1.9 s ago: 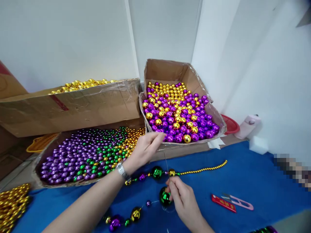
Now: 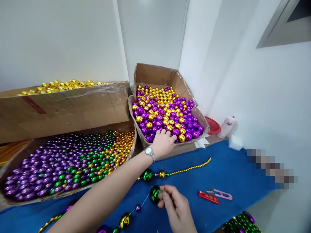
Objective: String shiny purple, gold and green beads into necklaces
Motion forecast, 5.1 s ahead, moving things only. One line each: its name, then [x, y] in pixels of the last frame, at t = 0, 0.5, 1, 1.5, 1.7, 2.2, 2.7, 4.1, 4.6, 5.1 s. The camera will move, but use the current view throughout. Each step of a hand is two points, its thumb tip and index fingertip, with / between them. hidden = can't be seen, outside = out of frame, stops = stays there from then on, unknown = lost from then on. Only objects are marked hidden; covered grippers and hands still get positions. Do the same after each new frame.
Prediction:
long threading needle: [165, 175] [155, 180] [143, 198] [143, 200] [142, 201] [138, 192] [139, 192] [147, 177] [153, 174] [151, 179]
shiny purple bead: hidden [146, 150] [126, 176] [126, 184] [126, 186] [145, 202] [146, 203] [154, 191] [160, 187] [157, 190]
small green bead: hidden hidden hidden hidden hidden hidden hidden [149, 180] [155, 176] [151, 178]
left hand: [176, 145]/[175, 139] [148, 149]/[149, 143] [122, 173]/[123, 168] [130, 185]/[125, 171] [128, 187]/[123, 173] [117, 183]/[119, 171] [106, 172]/[110, 169] [136, 156]/[138, 151] [151, 129]/[155, 128] [132, 149]/[142, 152]
right hand: [166, 193]/[159, 190] [165, 201]/[158, 200] [156, 218]/[148, 215] [155, 217]/[148, 215] [155, 219]/[147, 215] [153, 217]/[147, 212] [155, 217]/[148, 212] [161, 204]/[155, 204] [168, 198]/[162, 196] [164, 202]/[158, 201]

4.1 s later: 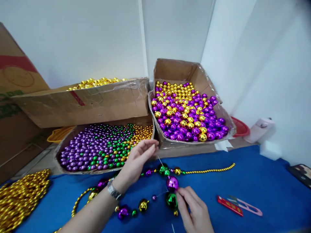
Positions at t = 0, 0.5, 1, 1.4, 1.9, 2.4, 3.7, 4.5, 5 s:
long threading needle: [165, 169] [171, 167] [169, 172] [162, 172] [164, 176] [164, 177] [165, 184] [169, 181] [167, 180]
shiny purple bead: [172, 184] [178, 181] [174, 183] [169, 187] [170, 187] [170, 187] [169, 193] [176, 192] [175, 192]
small green bead: [167, 173] [172, 171] [168, 171] [164, 175] [164, 174] [164, 175] [165, 182] [172, 184] [170, 183]
shiny gold bead: hidden hidden [157, 147] [154, 152] [155, 157] [155, 166] [159, 175] [165, 176] [163, 176]
left hand: [157, 147]/[159, 143] [170, 124]/[174, 124] [152, 141]/[161, 145] [149, 147]/[157, 150] [151, 155]/[154, 153] [153, 163]/[155, 158] [155, 172]/[158, 165] [134, 143]/[135, 143] [139, 144]/[137, 142]
right hand: [179, 198]/[173, 196] [186, 193]/[180, 190] [181, 196]/[176, 194] [178, 201]/[172, 199] [178, 202]/[172, 198] [179, 202]/[172, 197] [174, 195]/[173, 186] [181, 193]/[178, 184] [180, 192]/[178, 184]

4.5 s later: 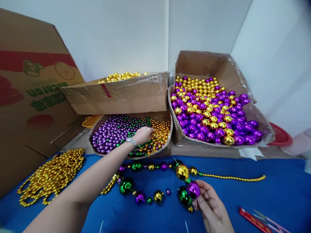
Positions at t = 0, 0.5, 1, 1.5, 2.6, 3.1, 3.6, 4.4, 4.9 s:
long threading needle: [186, 177] [184, 176] [185, 176] [184, 174] [209, 190] [226, 179] [258, 163] [309, 183] outside
multicolored bead necklace strand: [140, 197] [140, 197] [140, 197] [140, 197] [140, 197] [140, 197] [140, 197] [130, 198] [131, 201]
large green bead: [185, 195] [185, 195] [185, 195] [185, 195] [185, 195] [185, 195] [185, 195] [156, 185] [161, 185]
shiny purple bead: [193, 190] [193, 190] [195, 190] [192, 185] [215, 198] [216, 199] hidden hidden hidden
small green bead: [188, 181] [186, 180] [187, 179] [184, 175] [209, 191] hidden hidden [183, 188] [183, 188]
shiny gold bead: [182, 172] [181, 171] [181, 170] [179, 167] [208, 184] [221, 190] [221, 190] [221, 190] [200, 195]
small purple bead: hidden hidden hidden [166, 150] [200, 177] [198, 185] [197, 194] stops
left hand: [152, 135]/[153, 135] [156, 136]/[154, 135] [157, 134]/[158, 132] [166, 148]/[166, 146] [209, 178]/[207, 176] [237, 174]/[237, 175] [240, 222]/[238, 199] [179, 196]/[177, 193] [198, 209]/[199, 185]
right hand: [199, 192]/[196, 183] [199, 191]/[196, 183] [201, 193]/[198, 183] [201, 191]/[198, 180] [222, 201]/[217, 191] [229, 191]/[219, 181] [253, 190]/[238, 184] [299, 198]/[288, 195] [304, 191]/[289, 185]

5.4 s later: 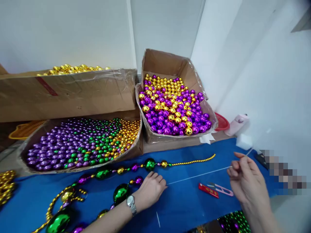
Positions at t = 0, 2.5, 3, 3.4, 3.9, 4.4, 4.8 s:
long threading needle: [247, 154] [170, 165] [159, 166] [147, 176] [132, 189] [135, 189] [130, 186]
multicolored bead necklace strand: [83, 228] outside stops
large green bead: hidden hidden hidden hidden [104, 175] [110, 182] [116, 186]
right hand: [241, 157]/[236, 154] [173, 183]/[171, 178] [165, 186]/[161, 181] [156, 194]/[148, 188] [150, 207]/[142, 203] [148, 201]/[140, 197] [145, 200]/[138, 197]

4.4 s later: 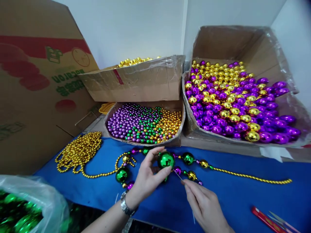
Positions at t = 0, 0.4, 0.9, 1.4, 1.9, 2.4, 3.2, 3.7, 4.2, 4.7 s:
long threading needle: [177, 174] [173, 169] [176, 167] [176, 167] [180, 162] [188, 173] [219, 172] [225, 162] [208, 169] [194, 182]
large green bead: [166, 162] [170, 168] [180, 172] [180, 174] [187, 173] [191, 175] [213, 192] stops
small gold bead: hidden hidden hidden hidden [168, 147] [180, 160] hidden hidden hidden hidden
shiny purple bead: hidden hidden hidden hidden hidden hidden hidden hidden [198, 145] [178, 162]
left hand: [169, 166]/[163, 148] [170, 173]/[163, 147] [130, 137]/[131, 137] [137, 130]/[139, 129] [167, 145]/[170, 143] [184, 162]/[185, 157] [224, 157]/[222, 160] [214, 122]/[212, 114] [201, 143]/[199, 137] [177, 159]/[177, 154]
right hand: [190, 191]/[182, 183] [187, 189]/[180, 183] [190, 189]/[184, 185] [191, 190]/[186, 190] [200, 190]/[193, 190] [205, 194]/[197, 185] [220, 186]/[211, 176] [229, 188]/[219, 177] [221, 199]/[212, 187] [213, 208]/[204, 197]

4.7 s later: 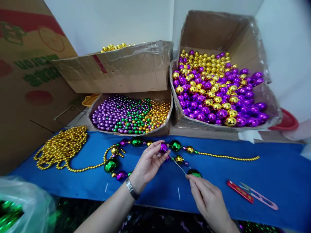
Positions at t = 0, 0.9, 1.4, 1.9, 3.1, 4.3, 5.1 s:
long threading needle: [178, 165] [179, 165] [178, 166] [175, 156] [187, 153] [235, 179] outside
shiny purple bead: [163, 148] [166, 149] [168, 153] [183, 166] [193, 159] hidden hidden
left hand: [162, 146]/[163, 142] [172, 154]/[162, 140] [174, 160]/[164, 142] [140, 125]/[143, 123] [181, 144]/[181, 138] [235, 184]/[237, 188] [218, 168]/[213, 174]
right hand: [193, 185]/[186, 177] [188, 182]/[182, 175] [188, 180]/[182, 173] [190, 179]/[185, 173] [202, 172]/[196, 166] [239, 186]/[235, 182] outside

